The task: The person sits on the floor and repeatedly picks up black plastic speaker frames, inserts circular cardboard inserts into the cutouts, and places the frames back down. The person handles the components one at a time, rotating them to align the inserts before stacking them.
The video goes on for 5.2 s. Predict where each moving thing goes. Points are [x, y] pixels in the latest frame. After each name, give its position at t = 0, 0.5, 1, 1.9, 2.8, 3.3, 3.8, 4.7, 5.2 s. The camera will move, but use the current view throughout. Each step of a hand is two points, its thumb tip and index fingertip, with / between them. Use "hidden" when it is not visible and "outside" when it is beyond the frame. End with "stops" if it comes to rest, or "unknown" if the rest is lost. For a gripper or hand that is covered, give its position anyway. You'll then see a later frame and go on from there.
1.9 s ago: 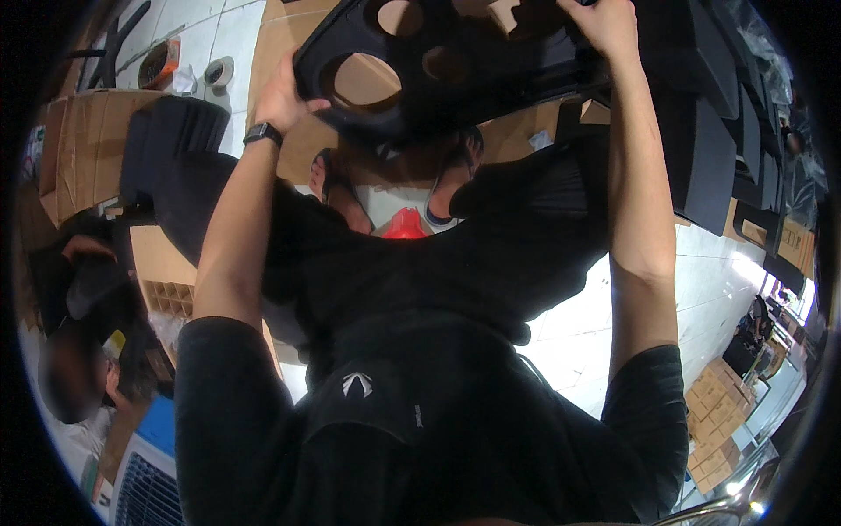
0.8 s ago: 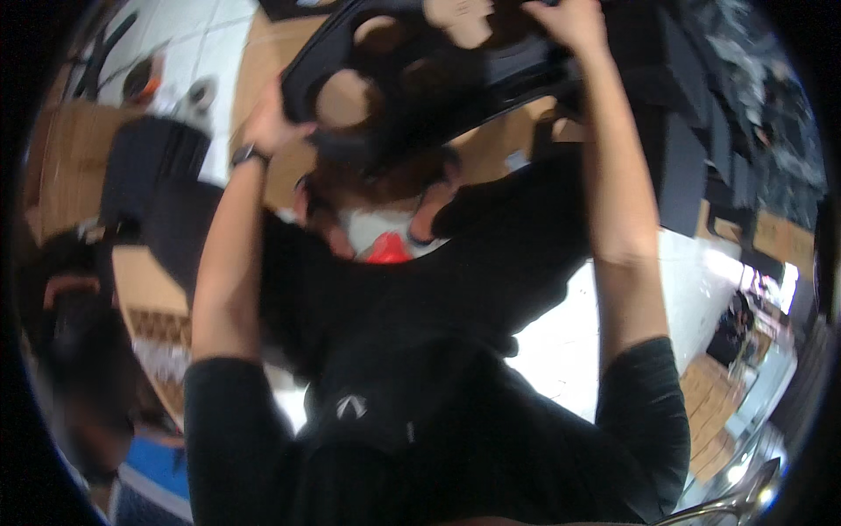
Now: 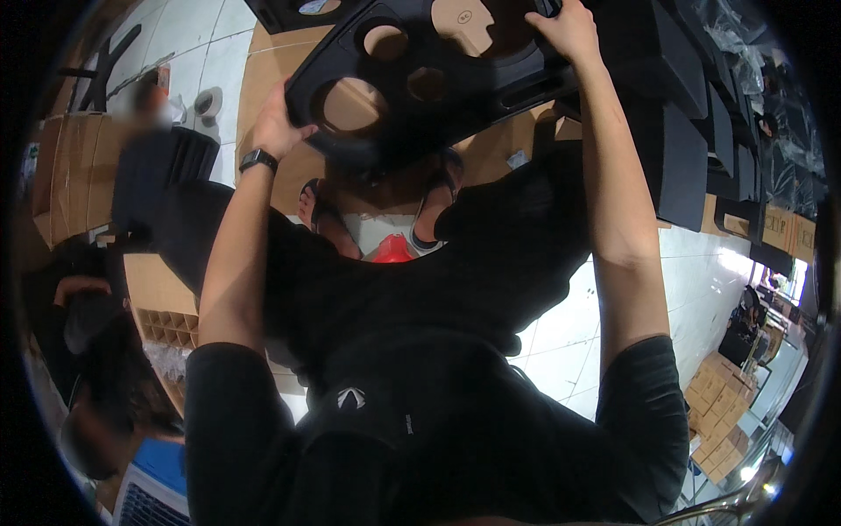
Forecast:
black speaker cabinet with round cutouts: [423, 76] [405, 55] [347, 54] [294, 60] [357, 43] [358, 45] [341, 59] [305, 75] [312, 96]
left hand: [314, 127]/[292, 76] [359, 34]/outside outside [164, 72]/[163, 60] [264, 93]/[224, 85] [253, 123]/[224, 90] [241, 153]/[232, 112] outside [263, 11]/[248, 14]
right hand: [530, 16]/outside outside [338, 20]/outside [272, 140]/[388, 16] [380, 87]/[395, 22] outside [329, 6]/outside [303, 20]/outside [257, 16]/[283, 9]

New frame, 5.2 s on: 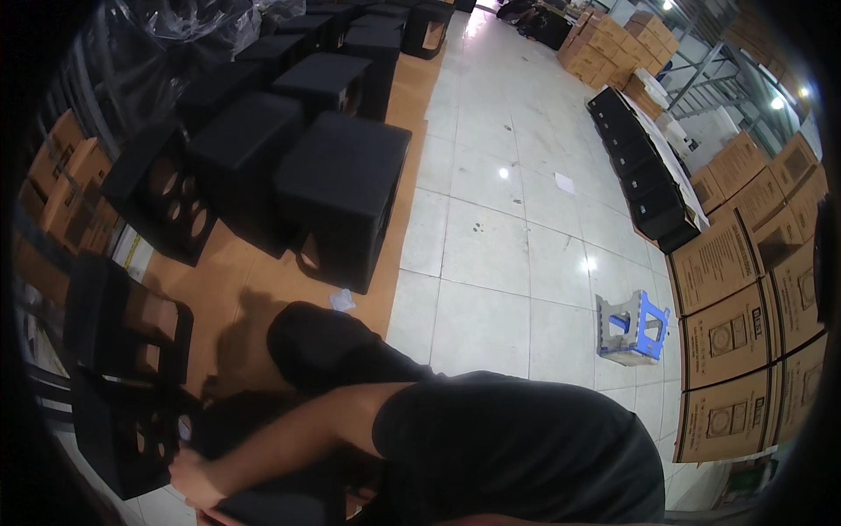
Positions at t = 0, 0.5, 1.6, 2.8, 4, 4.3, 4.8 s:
left hand: [200, 503]/[198, 508] [143, 446]/[144, 438] [128, 440]/[134, 427] [133, 446]/[132, 435] [124, 439]/[128, 432] [130, 434]/[156, 429] [157, 435]/[163, 433]
right hand: [198, 499]/[194, 480] [191, 487]/[187, 473] [164, 467]/[158, 456] [184, 473]/[172, 461] [140, 438]/[138, 436] [138, 431]/[136, 432] [152, 449]/[152, 443]

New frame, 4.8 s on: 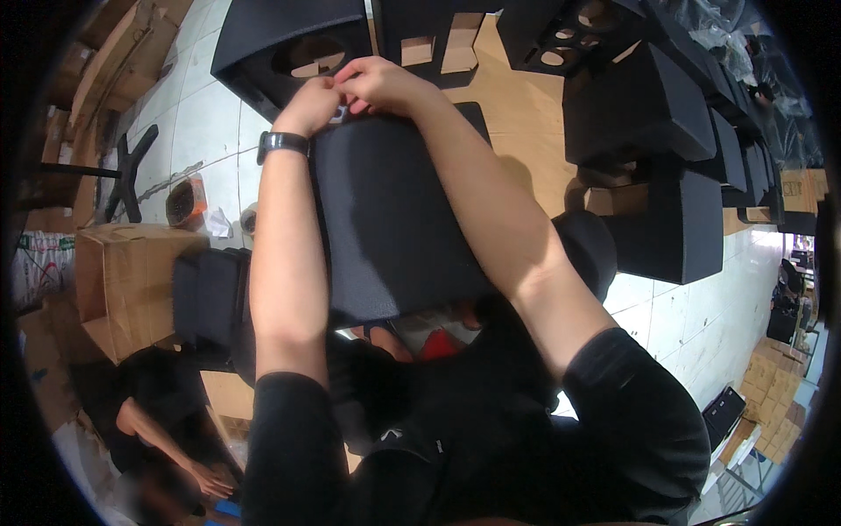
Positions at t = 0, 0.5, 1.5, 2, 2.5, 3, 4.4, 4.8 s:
black speaker cabinet with round cutouts: [394, 217] [394, 217] [394, 217] [394, 217] [375, 240] [394, 278] [454, 252] [449, 256]
left hand: [343, 90]/[348, 97] [344, 91]/[351, 96] [349, 99]/[355, 103] [343, 79]/[346, 83] [326, 218]/[289, 195] [305, 241]/[293, 231] [274, 425]/[254, 407] [277, 294]/[242, 264]
right hand: [333, 91]/[335, 87] [332, 92]/[335, 89] [337, 97]/[337, 97] [336, 84]/[333, 81] [329, 70]/[328, 67] [335, 82]/[338, 67] [359, 242]/[354, 195] [341, 241]/[339, 204]

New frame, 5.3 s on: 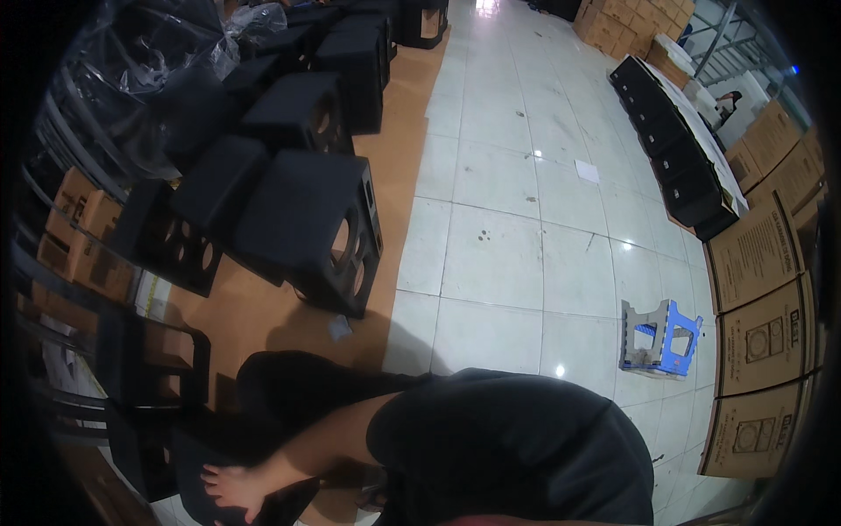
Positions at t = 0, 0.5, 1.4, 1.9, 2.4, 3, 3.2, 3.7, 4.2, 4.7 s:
black speaker cabinet with round cutouts: [243, 471] [243, 469] [240, 505] [236, 506] [227, 482] [230, 484] [233, 486] [224, 492] [213, 483] [232, 473]
left hand: [213, 518]/outside [214, 519]/outside [221, 510]/outside outside [342, 475]/[337, 476] [335, 475]/[332, 476] [334, 474]/[332, 476] [337, 481]/[340, 484] [288, 522]/[282, 520] [221, 524]/outside
right hand: [250, 521]/[217, 501] [254, 523]/[218, 499] [260, 489]/[219, 491] [234, 474]/[201, 475] [170, 448]/[155, 436] [172, 447]/[157, 438] [175, 449]/[160, 439] [183, 467]/[165, 454] [216, 486]/[192, 470] [261, 511]/[248, 509]

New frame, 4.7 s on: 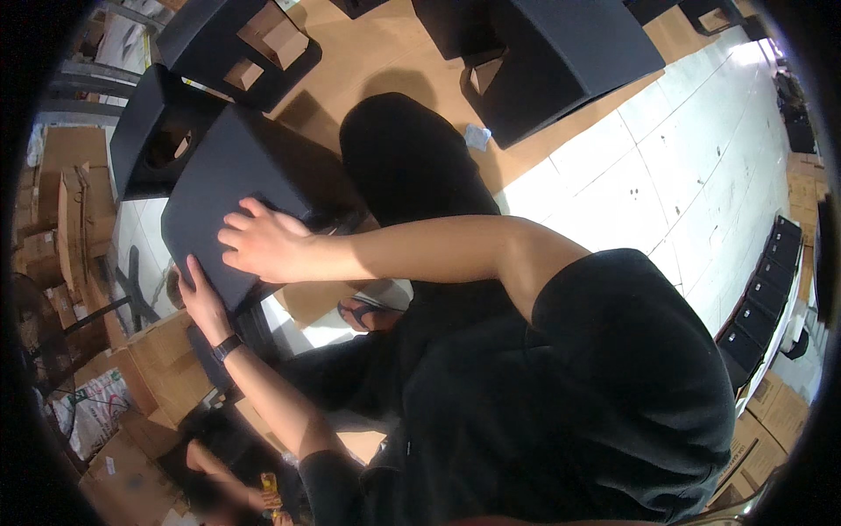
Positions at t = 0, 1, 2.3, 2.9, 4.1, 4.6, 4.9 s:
black speaker cabinet with round cutouts: [256, 204] [240, 213] [218, 259] [222, 252] [208, 275] [241, 256] [247, 264]
left hand: [189, 259]/[184, 267] [192, 281]/[194, 282] [190, 382]/[187, 388] outside [173, 327]/[173, 332] [169, 319]/[183, 319] [173, 328]/[189, 325]
right hand: [257, 269]/[244, 259] [262, 285]/[247, 276] [180, 209]/[184, 161] [182, 194]/[187, 154] [172, 214]/[175, 171] [290, 184]/[315, 166] [318, 172]/[337, 170]

